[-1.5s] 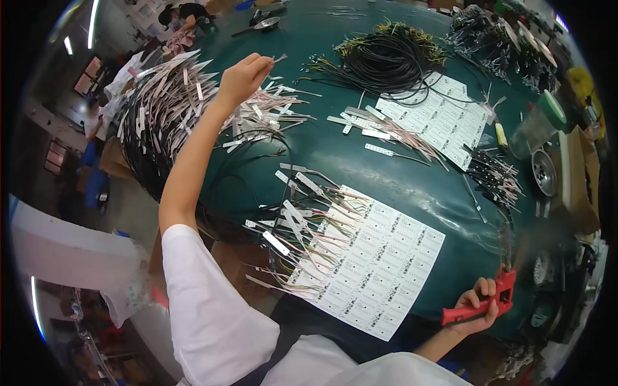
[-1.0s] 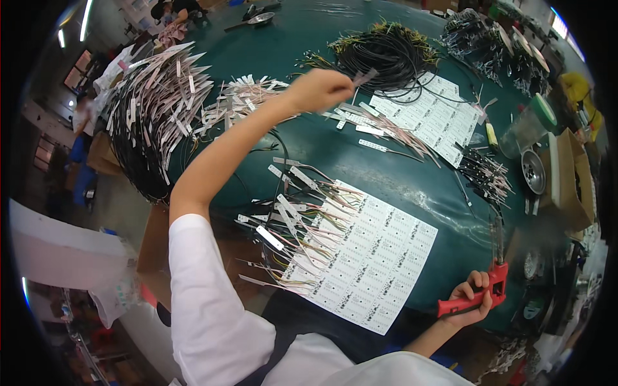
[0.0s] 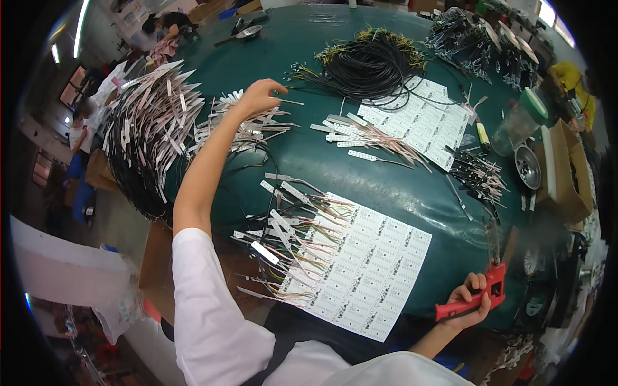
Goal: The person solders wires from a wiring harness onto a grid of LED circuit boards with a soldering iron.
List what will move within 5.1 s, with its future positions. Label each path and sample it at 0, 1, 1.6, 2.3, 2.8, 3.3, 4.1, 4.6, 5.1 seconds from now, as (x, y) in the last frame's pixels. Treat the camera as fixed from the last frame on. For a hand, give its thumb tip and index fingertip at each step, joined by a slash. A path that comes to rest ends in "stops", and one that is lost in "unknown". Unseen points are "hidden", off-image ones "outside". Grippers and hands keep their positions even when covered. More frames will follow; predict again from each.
red soldering gun: (494, 282) (495, 281) (496, 278) (498, 277) (496, 281) (497, 275) (495, 282) (494, 280) (481, 294)
left hand: (279, 98)/(284, 91) (324, 10)/(321, 13) (335, 78)/(331, 78) (344, 11)/(345, 13) (277, 77)/(290, 82) (254, 156)/(260, 151) (337, 122)/(334, 121) (376, 104)/(372, 102) (379, 218)/(381, 211)
right hand: (485, 295)/(492, 262) (484, 295)/(492, 262) (486, 290)/(490, 264) (487, 290)/(493, 266) (485, 294)/(492, 264) (486, 288)/(492, 265) (485, 297)/(493, 262) (485, 296)/(492, 261) (470, 311)/(480, 274)

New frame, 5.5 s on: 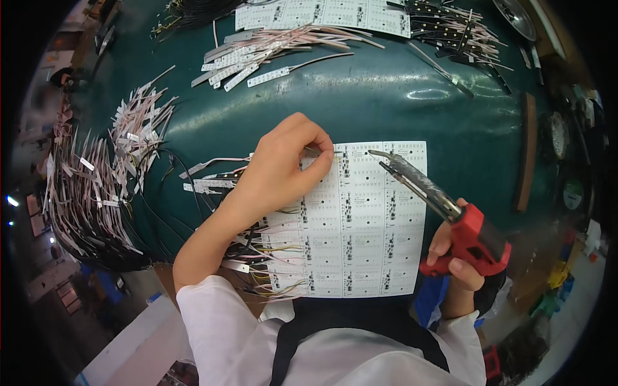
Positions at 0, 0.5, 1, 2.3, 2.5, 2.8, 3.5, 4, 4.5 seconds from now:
red soldering gun: (469, 230) (447, 236) (441, 234) (439, 231) (444, 230) (471, 232) (460, 233) (456, 234) (445, 237)
left hand: (324, 157)/(322, 150) (327, 162)/(322, 155) (326, 164)/(322, 158) (329, 160)/(323, 154) (327, 159)/(321, 153) (329, 160)/(324, 155) (323, 163)/(320, 154) (323, 164)/(322, 160) (330, 166)/(318, 162)
right hand: (455, 262)/(459, 192) (431, 263)/(432, 207) (426, 260)/(425, 210) (426, 260)/(425, 208) (427, 263)/(427, 210) (455, 266)/(460, 196) (440, 263)/(442, 200) (439, 262)/(440, 203) (430, 264)/(429, 212)

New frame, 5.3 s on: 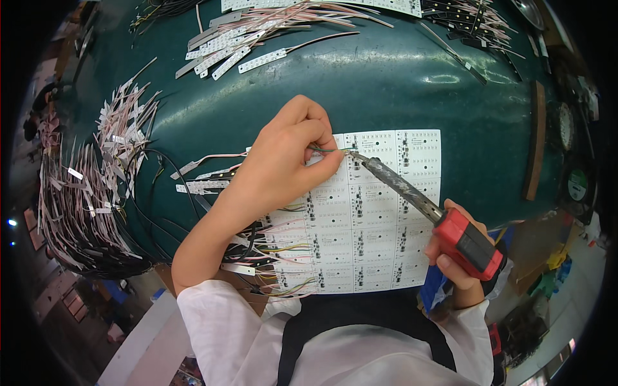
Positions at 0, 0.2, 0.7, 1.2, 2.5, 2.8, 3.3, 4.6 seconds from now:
red soldering gun: (456, 231) (452, 229) (469, 228) (470, 226) (458, 232) (481, 220) (513, 208) (491, 259)
black cable with colored leads: (252, 236) (253, 236) (253, 235) (254, 231) hidden hidden hidden (258, 159)
white LED strip with pink wires: (263, 61) (263, 61) (263, 61) (263, 61) (263, 61) (263, 61) (263, 61) (234, 186)
left hand: (334, 158)/(322, 153) (336, 156)/(322, 152) (335, 155)/(323, 150) (338, 159)/(345, 150) (327, 161)/(329, 155) (327, 161)/(329, 155) (331, 153)/(325, 150) (321, 191)/(318, 184)
right hand: (439, 257)/(438, 203) (440, 254)/(439, 201) (451, 256)/(452, 192) (455, 257)/(454, 188) (442, 256)/(439, 204) (461, 253)/(461, 181) (503, 242)/(499, 167) (474, 298)/(486, 219)

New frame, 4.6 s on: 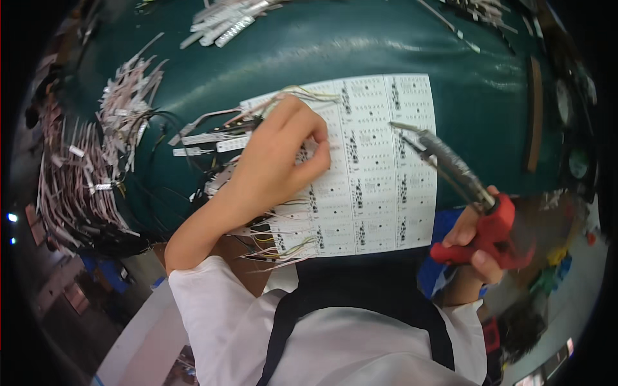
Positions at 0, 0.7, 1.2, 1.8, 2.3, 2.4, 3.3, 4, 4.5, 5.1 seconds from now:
red soldering gun: (495, 220) (428, 251) (435, 248) (512, 176) (467, 148) (462, 151) (460, 152) (458, 152) (460, 156) (462, 143)
white LED strip with pink wires: (233, 144) (239, 132) (237, 134) (240, 83) (241, 80) stops
left hand: (319, 148)/(316, 139) (325, 142)/(323, 138) (326, 139)/(323, 132) (319, 91)/(312, 85) (320, 95)/(313, 88) (318, 94)/(313, 87) (318, 92)/(313, 85) (320, 92)/(314, 87) stops
right hand: (480, 261)/(487, 180) (402, 265)/(416, 218) (406, 266)/(418, 222) (501, 211)/(498, 133) (458, 189)/(444, 132) (453, 191)/(442, 131) (446, 192)/(438, 134) (446, 194)/(439, 139) (448, 197)/(439, 142) (452, 187)/(439, 145)

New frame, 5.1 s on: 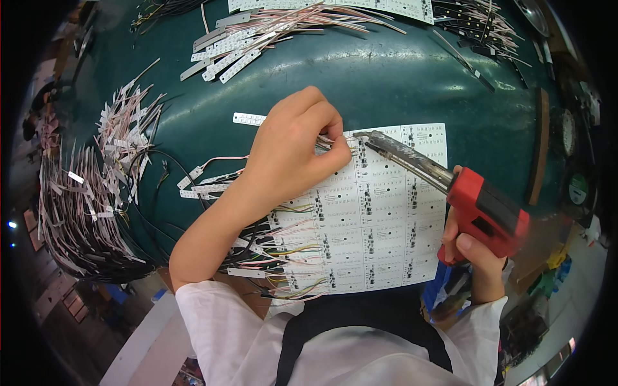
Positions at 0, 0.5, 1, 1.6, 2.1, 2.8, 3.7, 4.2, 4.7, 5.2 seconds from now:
red soldering gun: (472, 195) (511, 197) (525, 199) (523, 203) (539, 217) (481, 240) (465, 230) (471, 235) (467, 234) (461, 235)
white LED strip with pink wires: (250, 120) (251, 118) (242, 121) (252, 135) stops
black LED strip with pink wires: (479, 76) (479, 76) (479, 76) (479, 76) (467, 70) hidden hidden hidden hidden hidden
left hand: (337, 142)/(328, 136) (336, 140)/(328, 136) (333, 136)/(328, 129) (278, 37)/(278, 28) (434, 48)/(442, 47) (331, 170)/(337, 160) (338, 165)/(334, 160) (339, 165)/(333, 161) (341, 168)/(343, 162) (342, 165)/(341, 161)
right hand: (459, 240)/(449, 194) (510, 230)/(496, 168) (517, 231)/(515, 168) (513, 231)/(512, 169) (527, 241)/(538, 177) (464, 270)/(471, 198) (450, 257)/(446, 202) (451, 260)/(449, 205) (452, 258)/(449, 204) (446, 259)/(443, 207)

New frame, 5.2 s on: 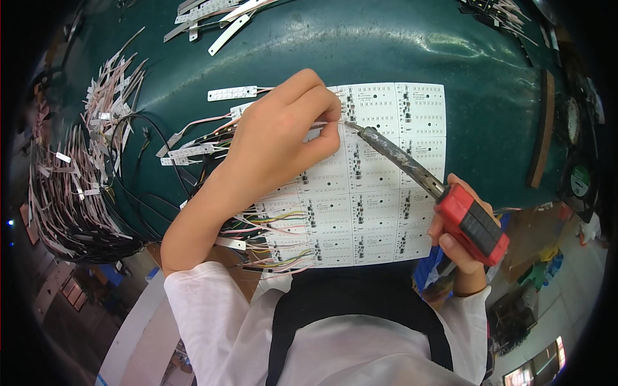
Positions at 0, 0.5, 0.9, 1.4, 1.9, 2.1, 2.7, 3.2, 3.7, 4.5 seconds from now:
red soldering gun: (460, 210) (516, 201) (525, 205) (525, 203) (479, 222) (459, 216) (452, 222) (453, 217) (451, 219) (527, 195)
left hand: (330, 125)/(328, 119) (326, 126)/(326, 117) (320, 21)/(320, 13) (286, 1)/outside (333, 140)/(334, 133) (328, 137)/(324, 127) (330, 136)/(325, 130) (330, 137)/(325, 131) (331, 136)/(325, 130) (326, 123)/(322, 117)
right hand: (443, 235)/(441, 179) (505, 228)/(509, 154) (511, 233)/(520, 165) (513, 227)/(520, 165) (459, 247)/(469, 183) (444, 242)/(447, 185) (437, 241)/(441, 189) (439, 240)/(443, 185) (437, 239)/(441, 187) (514, 223)/(521, 159)

